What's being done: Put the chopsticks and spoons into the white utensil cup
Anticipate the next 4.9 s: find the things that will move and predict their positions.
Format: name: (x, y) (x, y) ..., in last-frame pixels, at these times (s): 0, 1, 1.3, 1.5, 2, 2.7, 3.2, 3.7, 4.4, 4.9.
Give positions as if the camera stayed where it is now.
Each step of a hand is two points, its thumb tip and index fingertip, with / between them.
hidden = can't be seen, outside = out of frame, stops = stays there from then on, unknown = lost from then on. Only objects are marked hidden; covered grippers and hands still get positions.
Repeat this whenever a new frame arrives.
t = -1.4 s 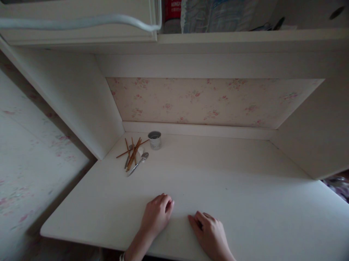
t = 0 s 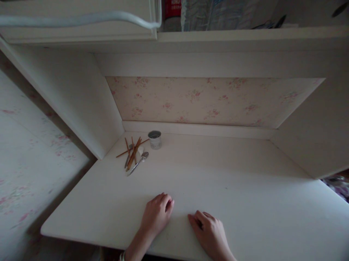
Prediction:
white utensil cup: (155, 139) (156, 138) (156, 138) (156, 137) (156, 141) (156, 141) (156, 141) (156, 141) (185, 150) (212, 177)
wooden chopstick: hidden hidden hidden hidden hidden (122, 154) (130, 169) (142, 172) (139, 175) (143, 172)
light wooden chopstick: hidden hidden hidden hidden hidden (131, 150) (140, 166) (152, 168) (153, 173) (156, 171)
reddish wooden chopstick: (133, 148) (133, 148) (133, 148) (133, 148) (140, 145) (137, 156) (146, 175) (154, 180) (155, 179) (158, 177)
bunch of wooden chopsticks: (134, 153) (134, 153) (134, 153) (134, 153) (137, 146) (135, 154) (146, 170) (157, 173) (157, 173) (158, 175)
large metal spoon: (139, 162) (139, 162) (139, 162) (139, 162) (139, 162) (137, 178) (151, 199) (165, 202) (167, 204) (170, 200)
white ceramic spoon: (141, 151) (141, 151) (141, 151) (141, 151) (141, 155) (140, 162) (151, 184) (162, 188) (162, 190) (166, 187)
small metal spoon: (128, 155) (128, 155) (128, 155) (128, 155) hidden hidden hidden hidden (149, 175) (151, 178)
right hand: (191, 215)/(197, 228) (193, 215)/(197, 227) (193, 214)/(196, 226) (193, 214)/(196, 226) (192, 214)/(196, 227) (192, 215)/(197, 228) (189, 203)/(195, 215) (154, 147)/(167, 135) (183, 152)/(197, 139) (209, 182)/(223, 166)

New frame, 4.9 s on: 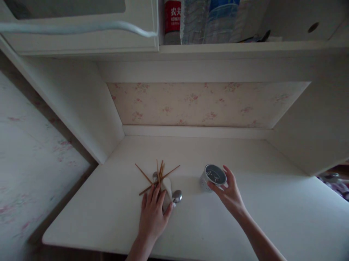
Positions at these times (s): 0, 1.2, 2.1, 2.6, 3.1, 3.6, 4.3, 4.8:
white utensil cup: (213, 178) (210, 179) (210, 179) (210, 179) (210, 179) (210, 179) (204, 185) (204, 186)
wooden chopstick: (145, 175) (152, 178) (212, 205) (243, 156) (222, 161) (222, 168) stops
light wooden chopstick: (158, 174) (160, 186) stops
reddish wooden chopstick: (160, 180) (170, 182) stops
bunch of wooden chopsticks: (160, 178) (159, 194) stops
large metal spoon: (172, 202) (168, 209) stops
small metal spoon: (154, 181) (165, 188) stops
left hand: (168, 203)/(165, 192) (152, 187)/(150, 183) (190, 225)/(195, 231) (189, 220)/(192, 227) (190, 221)/(193, 232) (191, 222)/(192, 232) (155, 185)/(156, 183) (159, 179)/(162, 180)
right hand: (210, 182)/(223, 166) (218, 217)/(216, 212) (199, 213)/(195, 209) (229, 158)/(224, 158) (212, 166)/(209, 164) (206, 187)/(217, 168) (196, 193)/(204, 179) (198, 195)/(204, 180)

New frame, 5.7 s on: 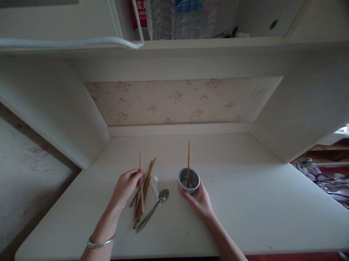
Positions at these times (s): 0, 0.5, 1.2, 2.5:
light wooden chopstick: (141, 182) (180, 157) (185, 163) (186, 167)
left hand: (144, 171)/(146, 174) (181, 152)/(181, 151) (188, 164)/(189, 167) (169, 181)/(172, 175)

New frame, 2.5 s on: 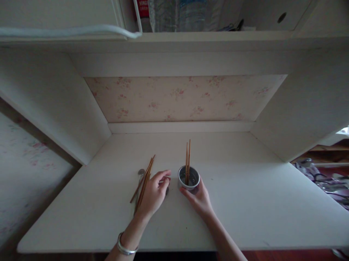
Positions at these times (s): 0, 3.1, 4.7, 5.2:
reddish wooden chopstick: (137, 188) (199, 176) (192, 167) (192, 167)
left hand: (169, 178)/(172, 172) (191, 197)/(186, 180) unknown
right hand: (182, 188)/(190, 172) (199, 182)/(197, 175) (196, 177)/(197, 167) (184, 193)/(191, 177)

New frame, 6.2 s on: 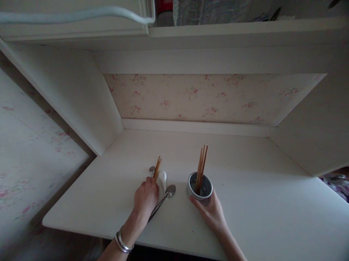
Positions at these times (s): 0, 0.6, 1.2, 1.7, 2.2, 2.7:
wooden chopstick: (155, 178) (159, 168) (181, 153) (194, 162) (197, 167) (197, 168)
left hand: (153, 184)/(153, 185) (157, 177)/(159, 175) (185, 159)/(184, 156) (195, 168)/(196, 170) (196, 174)/(196, 172) (197, 173)/(197, 171)

